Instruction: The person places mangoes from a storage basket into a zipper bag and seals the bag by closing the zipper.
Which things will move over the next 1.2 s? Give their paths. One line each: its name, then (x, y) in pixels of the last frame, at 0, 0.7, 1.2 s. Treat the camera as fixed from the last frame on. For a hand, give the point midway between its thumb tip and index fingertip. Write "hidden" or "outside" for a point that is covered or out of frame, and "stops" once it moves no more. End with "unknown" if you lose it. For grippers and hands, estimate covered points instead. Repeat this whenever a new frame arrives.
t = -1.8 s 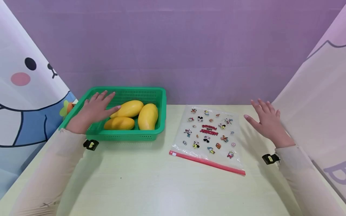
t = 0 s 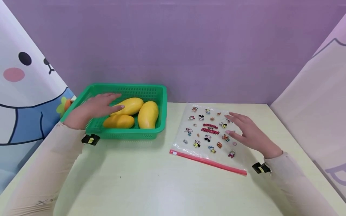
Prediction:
right hand: (226, 125) (213, 141) (206, 153)

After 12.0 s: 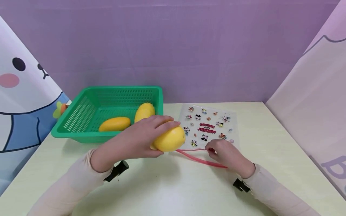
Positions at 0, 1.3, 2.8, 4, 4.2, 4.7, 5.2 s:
large yellow mango: (165, 137) (182, 154) (195, 177) (198, 167) (198, 165) (198, 158) (198, 154)
left hand: (169, 139) (186, 161) (197, 187) (199, 176) (200, 173) (200, 167) (199, 163)
right hand: (207, 153) (206, 153) (206, 149) (205, 145) (205, 144) (204, 142) (204, 140)

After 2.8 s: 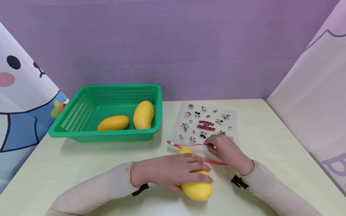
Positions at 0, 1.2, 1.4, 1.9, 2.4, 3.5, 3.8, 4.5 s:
large yellow mango: (195, 176) (198, 166) (198, 163) (197, 156) (197, 153) (198, 147) (199, 146) (200, 143)
left hand: (197, 186) (199, 175) (200, 171) (199, 165) (199, 161) (204, 154) (207, 154) (206, 149)
right hand: (206, 147) (205, 144) (205, 143) (204, 141) (203, 139) (204, 132) stops

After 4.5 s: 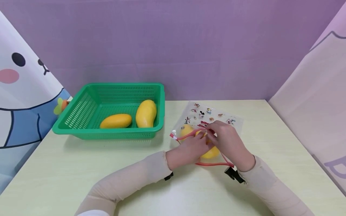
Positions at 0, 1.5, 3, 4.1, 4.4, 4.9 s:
large yellow mango: (202, 143) (202, 138) (203, 136) stops
left hand: (208, 149) (207, 145) (206, 150) (197, 153) (195, 151) (186, 141)

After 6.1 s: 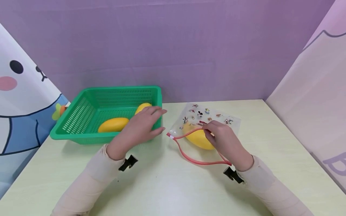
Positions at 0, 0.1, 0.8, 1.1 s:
left hand: (164, 121) (162, 120) (155, 113) (151, 110)

